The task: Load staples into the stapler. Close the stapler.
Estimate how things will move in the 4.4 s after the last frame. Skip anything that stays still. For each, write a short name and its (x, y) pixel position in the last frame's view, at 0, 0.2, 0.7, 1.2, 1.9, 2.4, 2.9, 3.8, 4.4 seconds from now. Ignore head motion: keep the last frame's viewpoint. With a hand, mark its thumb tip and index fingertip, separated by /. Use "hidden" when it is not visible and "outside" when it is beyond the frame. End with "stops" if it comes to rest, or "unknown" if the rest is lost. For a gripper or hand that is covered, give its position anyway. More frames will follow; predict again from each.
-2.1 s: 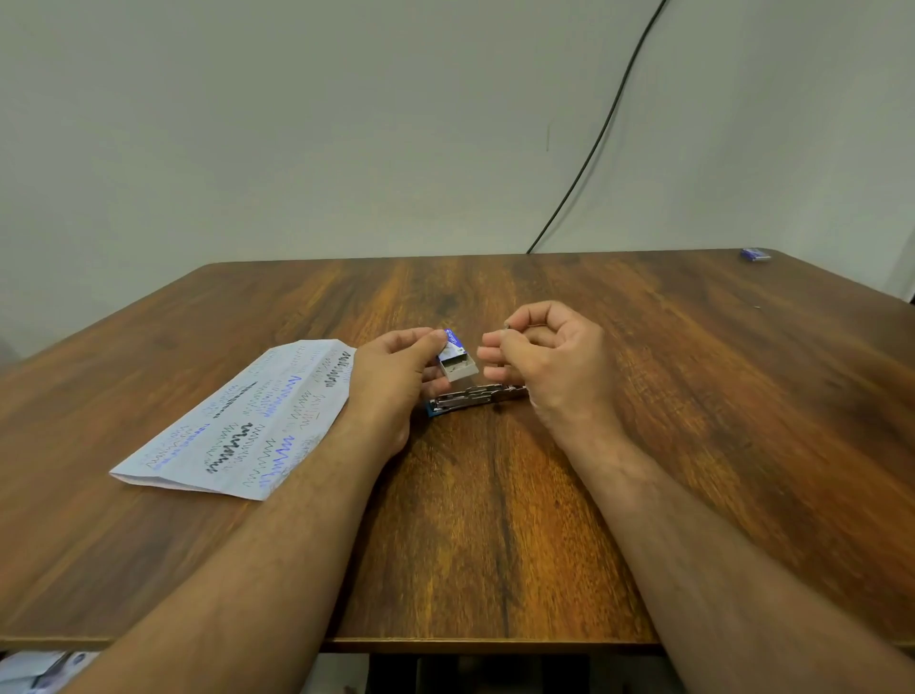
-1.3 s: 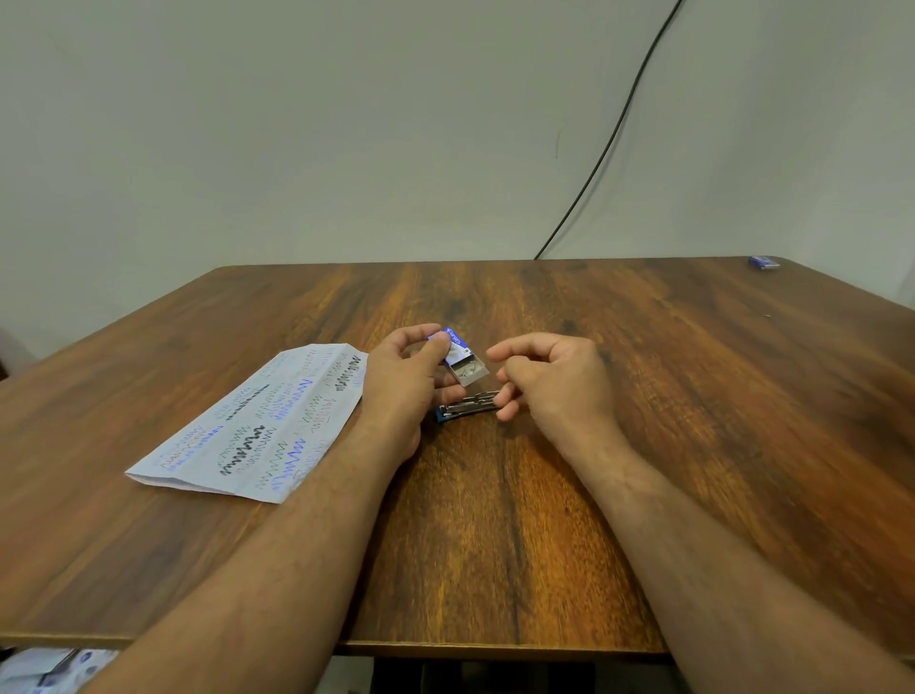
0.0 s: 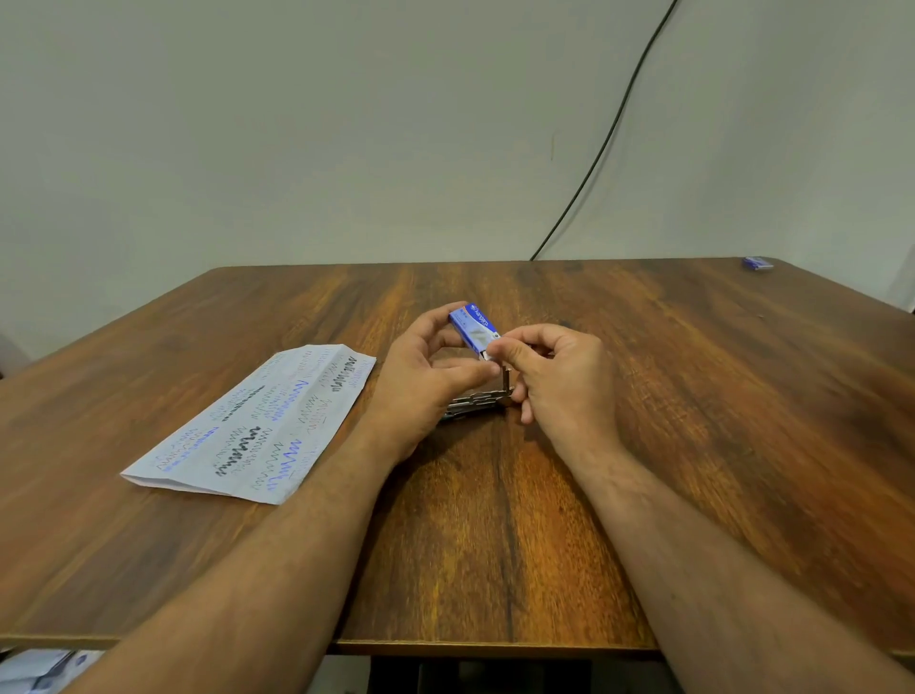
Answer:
small blue staple box: (476, 331) (472, 331) (440, 365) (452, 373) stops
strip of staples: (506, 379) (505, 379) (505, 370) (494, 360) (480, 346) (481, 388) (478, 392) (459, 394) hidden
left hand: (489, 376)/(471, 314) (487, 355)/(470, 315) (453, 362)/(429, 327) (475, 349)/(483, 337) (465, 348)/(479, 337) (470, 407)/(479, 391) (471, 399)/(482, 386) (456, 409)/(484, 387) (464, 409)/(481, 380)
right hand: (496, 337)/(497, 342) (498, 330)/(497, 331) (500, 341)/(512, 331) (487, 351)/(484, 342) (490, 345)/(487, 348) (478, 379)/(476, 374) (486, 382)/(480, 378) (488, 392)/(463, 385) (474, 397)/(469, 385)

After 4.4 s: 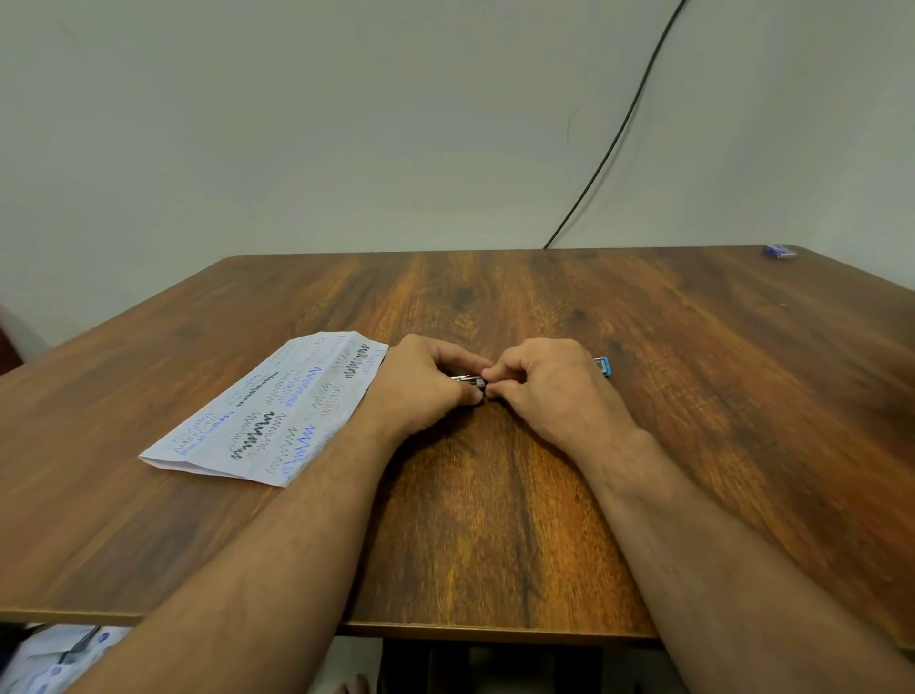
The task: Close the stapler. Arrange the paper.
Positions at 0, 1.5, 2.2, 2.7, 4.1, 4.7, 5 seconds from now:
blue and metal stapler: (479, 382) (491, 340) (503, 345) (498, 352) (461, 388) (500, 382) (500, 382)
white paper with scribbles: (277, 409) (277, 409) (277, 409) (277, 409) (277, 409) (313, 400) (308, 418)
left hand: (477, 396)/(495, 367) (475, 354)/(464, 336) (433, 319)/(443, 324) (438, 343)/(458, 331) (359, 363)/(380, 341) (327, 384)/(248, 359) (309, 379)/(180, 330)
right hand: (487, 385)/(482, 372) (501, 347)/(497, 296) (488, 350)/(495, 345) (483, 358)/(484, 354) (420, 392)/(402, 382) (311, 401)/(338, 376) (332, 396)/(356, 351)

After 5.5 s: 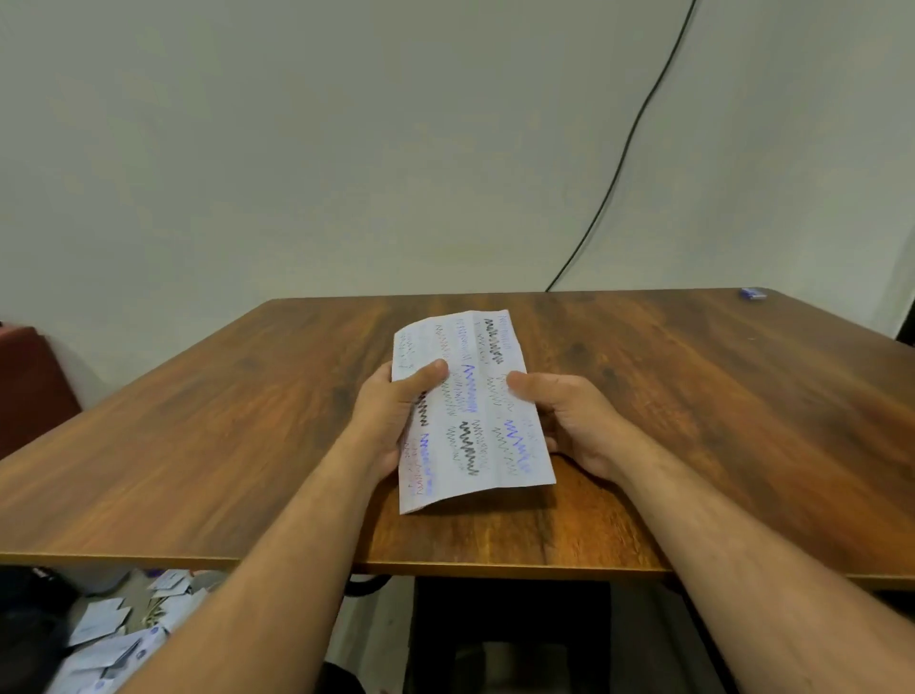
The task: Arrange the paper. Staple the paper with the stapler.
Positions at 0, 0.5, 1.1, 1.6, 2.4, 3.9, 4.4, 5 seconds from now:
white paper with scribbles: (466, 408) (493, 401) (500, 408) (499, 419) (489, 412) (490, 425) (493, 409) (470, 354)
left hand: (453, 375)/(440, 365) (469, 408)/(453, 381) (447, 400)/(462, 387) (462, 394)/(463, 380) (435, 373)/(458, 387) (441, 375)/(455, 386) (438, 386)/(431, 362) (423, 381)/(422, 354)
right hand: (506, 381)/(495, 393) (524, 398)/(518, 385) (540, 397)/(523, 390) (537, 393)/(533, 372) (527, 395)/(533, 372) (505, 380)/(509, 394) (537, 366)/(528, 383) (500, 406)/(509, 391)

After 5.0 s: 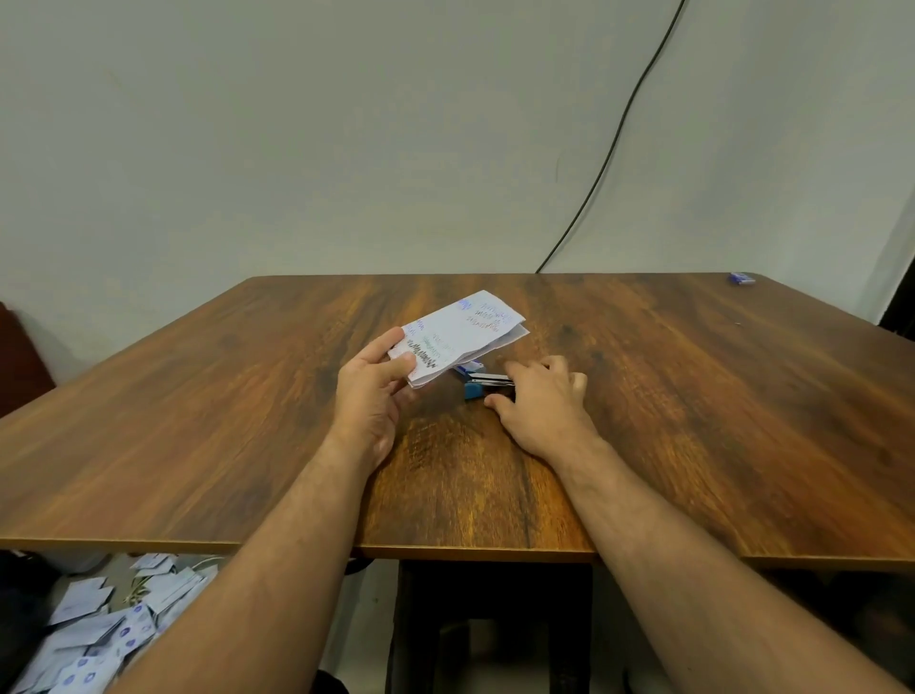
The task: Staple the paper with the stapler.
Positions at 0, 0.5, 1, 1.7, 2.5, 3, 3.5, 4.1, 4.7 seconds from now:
blue and metal stapler: (493, 386) (497, 352) (469, 366) (461, 382) (469, 388) (481, 382) (466, 387) (476, 385) (493, 376)
white paper with scribbles: (457, 335) (448, 331) (443, 332) (454, 328) (467, 329) (463, 327) (451, 340) (448, 343) (438, 338)
left hand: (409, 362)/(407, 334) (417, 358)/(396, 337) (416, 359)/(389, 340) (431, 369)/(391, 323) (431, 365)/(405, 323) (422, 373)/(420, 330) (439, 366)/(451, 345) (434, 371)/(447, 347) (421, 378)/(438, 352)
right hand: (487, 388)/(496, 373) (500, 368)/(498, 348) (453, 387)/(472, 345) (458, 348)/(443, 373) (455, 360)/(448, 376) (468, 347)/(459, 365) (452, 357)/(445, 380) (464, 358)/(458, 373) (479, 344)/(475, 360)

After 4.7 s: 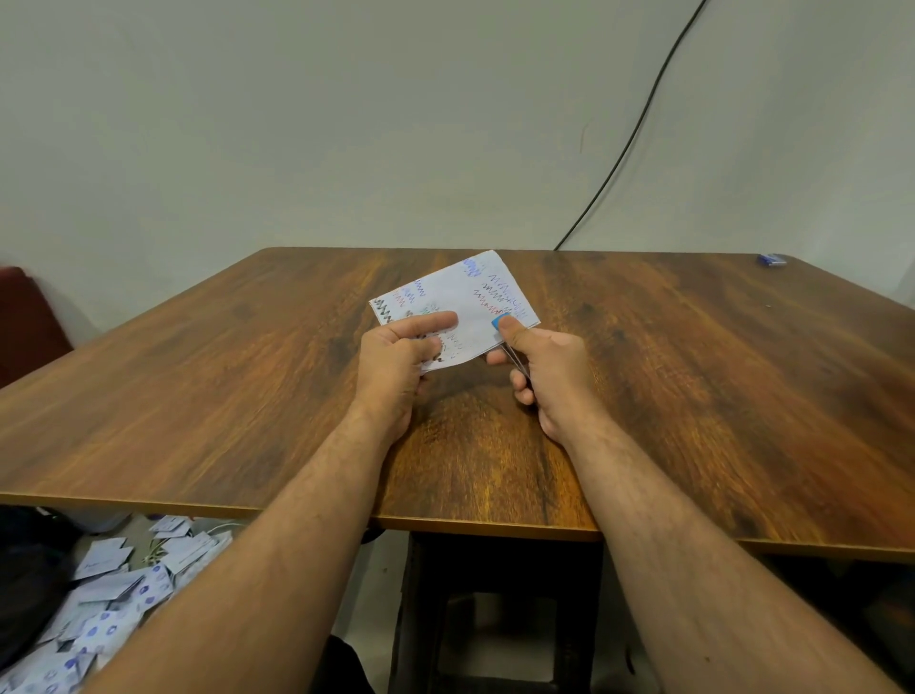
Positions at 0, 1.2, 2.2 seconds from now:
white paper with scribbles: (456, 309) (474, 336) (370, 365)
left hand: (437, 350)/(456, 325) (489, 341)/(433, 272) (454, 375)/(455, 364)
right hand: (500, 317)/(495, 333) (498, 344)/(507, 322) (523, 368)/(517, 356)

